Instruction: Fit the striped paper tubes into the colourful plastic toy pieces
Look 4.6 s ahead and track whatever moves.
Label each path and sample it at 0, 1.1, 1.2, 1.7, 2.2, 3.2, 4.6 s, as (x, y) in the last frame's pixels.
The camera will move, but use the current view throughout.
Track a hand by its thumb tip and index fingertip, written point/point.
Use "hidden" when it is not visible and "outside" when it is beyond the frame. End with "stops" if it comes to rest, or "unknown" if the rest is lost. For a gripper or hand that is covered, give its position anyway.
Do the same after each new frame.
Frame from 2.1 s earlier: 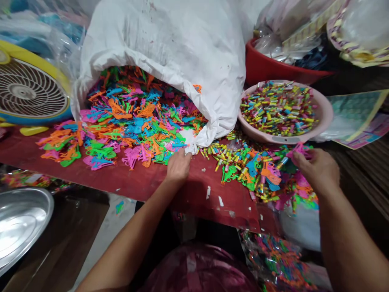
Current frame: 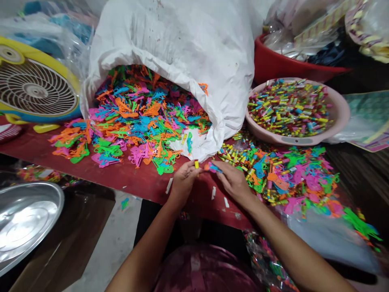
pink and blue plastic toy pieces: (214, 168) (218, 169) (218, 170) (217, 171) (218, 175) hidden hidden
yellow striped paper tube: (197, 165) (205, 172) (205, 172) (206, 173) hidden hidden hidden
left hand: (202, 169)/(199, 162) (209, 174)/(211, 172) (209, 174)/(211, 172) (209, 175)/(211, 180) (211, 179)/(211, 182) (224, 167)/(224, 166) (213, 174)/(213, 169)
right hand: (217, 172)/(210, 163) (217, 176)/(218, 180) (217, 176)/(219, 181) (217, 178)/(218, 181) (218, 181)/(220, 186) (330, 146)/(355, 147) (226, 172)/(224, 173)

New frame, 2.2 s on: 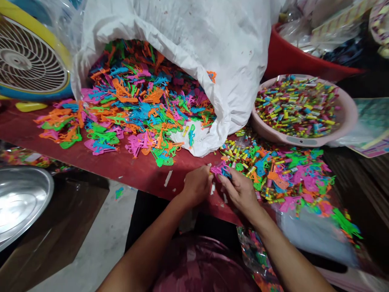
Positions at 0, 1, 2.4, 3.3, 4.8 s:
green and blue plastic toy pieces: hidden hidden (229, 165) (226, 167) (325, 155)
left hand: (212, 175)/(212, 178) (225, 163)/(226, 162) (215, 170)/(215, 165) (215, 172)/(217, 167) (227, 154)/(230, 155)
right hand: (221, 177)/(221, 182) (334, 149)/(359, 151) (229, 169)/(227, 170) (226, 174)/(226, 183) (337, 154)/(353, 154)

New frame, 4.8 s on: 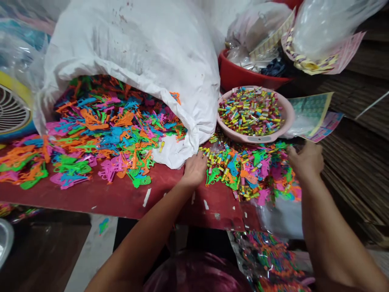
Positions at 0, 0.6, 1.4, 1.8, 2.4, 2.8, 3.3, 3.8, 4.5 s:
pink and orange plastic toy pieces: hidden hidden (161, 127) (164, 141) (181, 176) (196, 187) (209, 173) (209, 182) (208, 184)
yellow-green striped paper tube: hidden (183, 176) (173, 176) (170, 175) (173, 185) (186, 183) (187, 183) (195, 185) (195, 187)
left hand: (202, 161)/(206, 162) (183, 178)/(185, 175) (181, 174)/(177, 171) (178, 173)/(176, 172) (180, 180)/(178, 183) (192, 188)/(186, 195) (197, 184)/(197, 181) (200, 186)/(201, 187) (199, 188)/(200, 190)
right hand: (287, 145)/(298, 143) (180, 136)/(174, 129) (164, 132)/(164, 126) (173, 144)/(166, 139) (187, 186)/(185, 178) (198, 183)/(191, 176) (216, 173)/(218, 170) (208, 190)/(206, 190) (206, 191)/(208, 199)

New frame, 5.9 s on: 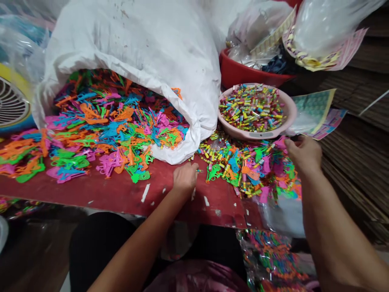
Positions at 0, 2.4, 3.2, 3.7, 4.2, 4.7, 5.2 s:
orange and green plastic toy pieces: hidden (179, 168) (196, 169) (197, 174) (199, 173) (275, 140) (271, 144)
green striped paper tube: hidden (166, 174) (182, 175) (185, 177) hidden hidden hidden
left hand: (197, 172)/(196, 170) (175, 174)/(174, 172) (186, 178)/(190, 171) (188, 180)/(195, 176) (192, 184)/(197, 181) (207, 169)/(207, 168) (196, 169)/(197, 166)

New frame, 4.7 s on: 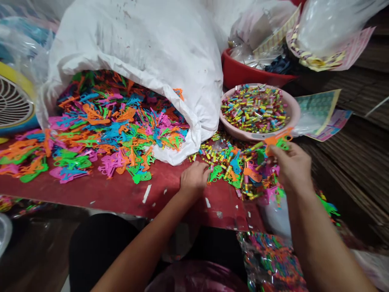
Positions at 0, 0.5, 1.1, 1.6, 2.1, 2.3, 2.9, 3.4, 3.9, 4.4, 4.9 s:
orange and green plastic toy pieces: hidden hidden (172, 140) (187, 170) (190, 181) (191, 184) (191, 178) (198, 174) stops
pink striped paper tube: hidden (197, 166) (173, 174) (175, 176) (176, 180) (177, 179) (177, 175) (183, 175) (183, 176) (180, 178) (181, 180)
left hand: (208, 171)/(208, 169) (197, 170)/(199, 167) (175, 173)/(176, 170) (181, 175)/(179, 171) (183, 181)/(183, 181) (183, 180)/(185, 177) (186, 176)/(184, 173) (186, 177)/(183, 168) (189, 180)/(189, 174) stops
right hand: (267, 145)/(268, 148) (216, 143)/(210, 139) (178, 145)/(174, 142) (191, 169)/(189, 164) (202, 177)/(184, 170) (195, 185)/(184, 181) (192, 190)/(189, 178) (197, 180)/(194, 178) (195, 181)/(196, 183) (193, 183)/(193, 187) (194, 185)/(196, 192)

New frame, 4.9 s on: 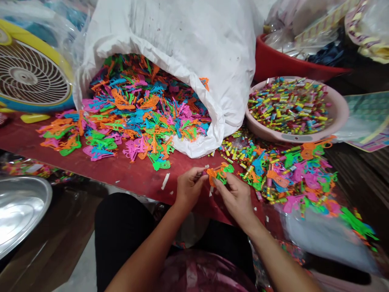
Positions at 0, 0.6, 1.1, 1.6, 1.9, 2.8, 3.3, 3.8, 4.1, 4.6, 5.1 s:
orange and green plastic toy pieces: (219, 172) (218, 171) (330, 136) (313, 147) (313, 147) (313, 147) (313, 147) (313, 147) (313, 147) (313, 147) hidden
orange plastic toy pieces: hidden hidden hidden hidden hidden (203, 157) (218, 178) (221, 168) (221, 168) (227, 168) (325, 151)
yellow striped paper tube: hidden hidden hidden (214, 160) (199, 166) (191, 163) (206, 169) (204, 172) (206, 172) hidden hidden
left hand: (209, 175)/(209, 171) (210, 178)/(212, 174) (229, 162)/(233, 163) (214, 164)/(214, 161) (200, 169)/(201, 166) (198, 161)/(198, 167) (212, 173)/(210, 176) (212, 174)/(212, 176) (213, 174)/(213, 180) (217, 178)/(217, 175) (229, 156)/(231, 158)
right hand: (217, 180)/(217, 188) (217, 178)/(217, 185) (334, 135)/(331, 141) (224, 138)/(218, 135) (200, 124)/(199, 122) (214, 168)/(211, 169) (222, 175)/(214, 168) (220, 174)/(218, 180) (220, 176)/(220, 183) (230, 171)/(228, 178) (338, 138)/(366, 134)

